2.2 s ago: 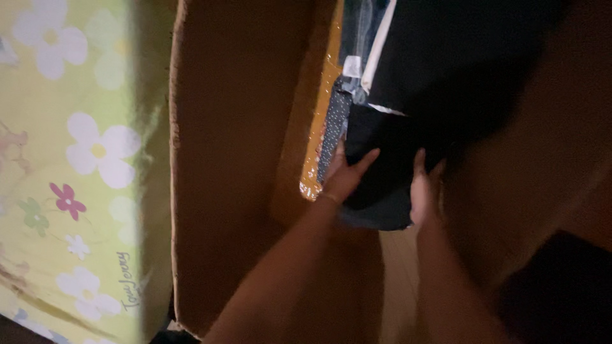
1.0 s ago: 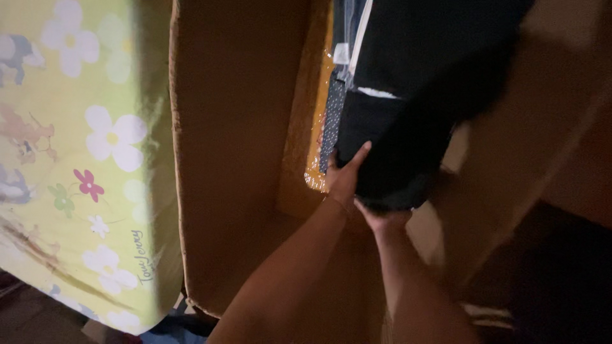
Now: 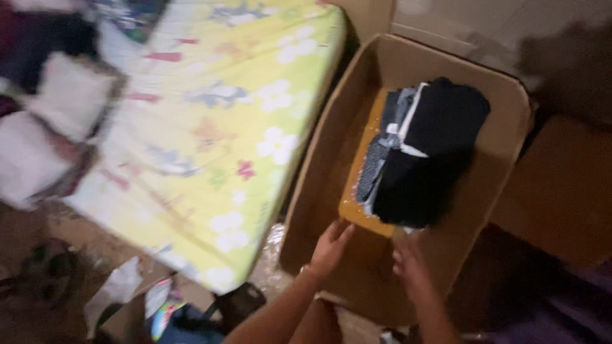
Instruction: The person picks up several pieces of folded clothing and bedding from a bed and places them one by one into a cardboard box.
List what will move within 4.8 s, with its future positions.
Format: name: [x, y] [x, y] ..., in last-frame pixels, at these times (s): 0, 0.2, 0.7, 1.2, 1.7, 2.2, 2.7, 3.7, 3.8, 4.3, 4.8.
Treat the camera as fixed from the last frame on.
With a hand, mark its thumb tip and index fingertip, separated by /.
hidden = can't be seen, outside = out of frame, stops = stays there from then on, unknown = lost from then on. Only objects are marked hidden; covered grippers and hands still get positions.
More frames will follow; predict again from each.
left hand: [350, 228]/[344, 218] [321, 232]/[316, 217] [241, 319]/[255, 302] [174, 338]/[199, 311] outside/[27, 333] outside outside outside outside outside outside
right hand: [400, 241]/[405, 236] [385, 256]/[395, 236] [337, 320]/[349, 280] [228, 330]/[252, 281] outside/[42, 308] outside outside outside outside outside outside

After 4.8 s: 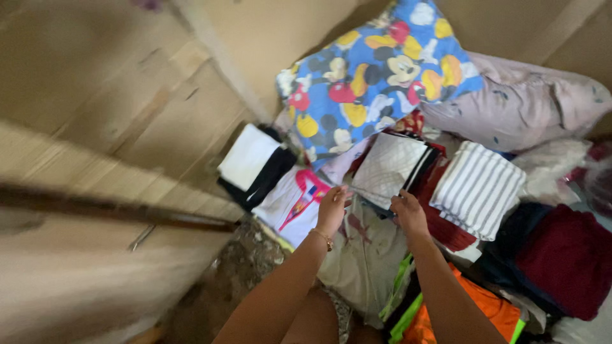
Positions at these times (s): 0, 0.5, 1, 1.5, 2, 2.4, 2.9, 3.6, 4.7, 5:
stack of folded clothes with white lattice-patterned top: [390, 169] [390, 169] [387, 168] [381, 170] [369, 144] [339, 141] [367, 160] [388, 174] [355, 167] [364, 164]
left hand: [343, 192]/[347, 189] [371, 161]/[374, 163] [380, 150]/[381, 153] [374, 156]/[375, 155] [359, 136]/[365, 143] [332, 147]/[344, 150] [357, 136]/[361, 148] [387, 153]/[381, 159] [356, 148]/[354, 156] [368, 142]/[360, 140]
right hand: [395, 201]/[401, 192] [394, 178]/[409, 175] [397, 170]/[400, 168] [389, 166]/[409, 182] [376, 140]/[396, 132] [347, 132]/[369, 118] [394, 144]/[410, 140] [398, 169]/[422, 177] [367, 160]/[382, 168] [399, 162]/[409, 171]

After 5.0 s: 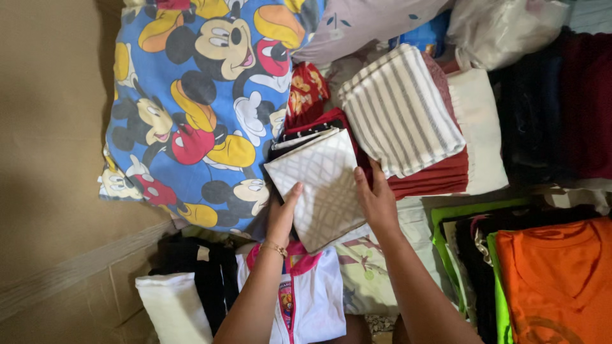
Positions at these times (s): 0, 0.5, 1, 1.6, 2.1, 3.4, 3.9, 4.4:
stack of folded clothes with white lattice-patterned top: [318, 186] [318, 170] [318, 170] [318, 170] [318, 170] [318, 170] [303, 178] [294, 185]
stack of folded clothes with gray-and-white striped top: [402, 111] [421, 99] [417, 94] [461, 115] [453, 135] [488, 143] stops
left hand: [299, 186]/[288, 176] [409, 141]/[402, 116] [402, 138]/[409, 129] [439, 161]/[438, 147] [432, 133]/[390, 125] [345, 181]/[332, 169] [283, 188]/[281, 180] [280, 199]/[285, 191]
right hand: [355, 171]/[372, 158] [368, 187]/[367, 177] [418, 114]/[463, 110] [484, 148]/[481, 122] [473, 150]/[497, 117] [392, 199]/[407, 173] [315, 210]/[341, 173] [320, 216]/[318, 189]

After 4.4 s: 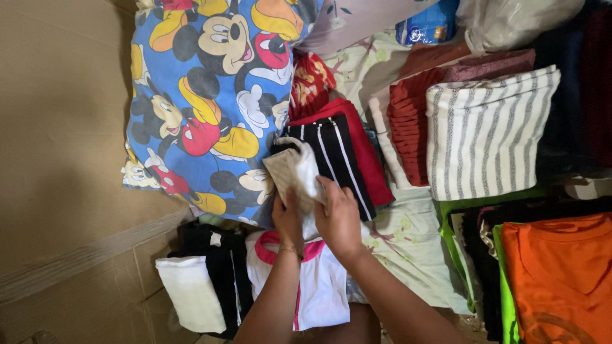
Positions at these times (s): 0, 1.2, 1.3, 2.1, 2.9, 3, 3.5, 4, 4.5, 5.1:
stack of folded clothes with white lattice-patterned top: [298, 177] [323, 171] [336, 166] [309, 182] [307, 169] [308, 167] [335, 183] [337, 217] [372, 324] outside
left hand: [284, 190]/[291, 183] [301, 182]/[287, 184] [313, 180]/[293, 181] [289, 192]/[295, 189] [294, 184]/[306, 186] [293, 184]/[306, 187] [315, 188]/[309, 184] [293, 223]/[299, 213] [290, 275]/[334, 270] outside
right hand: [319, 206]/[316, 180] [342, 169]/[353, 150] [353, 160]/[365, 143] [321, 186]/[344, 160] [298, 186]/[361, 163] [298, 186]/[367, 160] [359, 184]/[374, 164] [365, 245]/[374, 198] outside/[420, 341] outside

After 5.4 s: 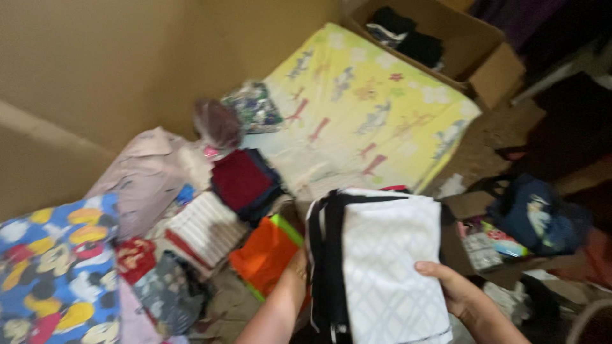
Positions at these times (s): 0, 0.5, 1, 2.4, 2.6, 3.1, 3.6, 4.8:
stack of folded clothes with white lattice-patterned top: [382, 268] [544, 203] [532, 107] outside outside outside outside [424, 22]
left hand: [324, 221]/[351, 225] [470, 131]/[496, 150] [497, 86]/[504, 103] outside outside outside outside [412, 17]/[416, 33]
right hand: [419, 266]/[399, 266] [573, 222]/[544, 218] [559, 102]/[540, 121] outside outside outside outside [427, 21]/[428, 30]

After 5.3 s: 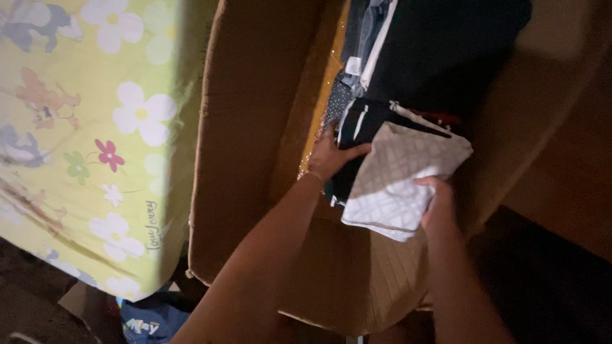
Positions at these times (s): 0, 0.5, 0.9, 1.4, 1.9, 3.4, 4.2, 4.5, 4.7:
stack of folded clothes with white lattice-patterned top: [400, 177] [382, 170] [383, 167] [397, 162] [443, 189] [443, 189] hidden hidden hidden
left hand: [374, 149]/[338, 125] [372, 157]/[367, 129] [377, 152]/[370, 122] [378, 147]/[369, 115] [310, 250]/[282, 217] outside outside outside outside
right hand: [416, 179]/[425, 173] [370, 149]/[412, 124] [377, 147]/[416, 117] [380, 201]/[433, 174] [405, 250]/[467, 231] outside outside outside outside

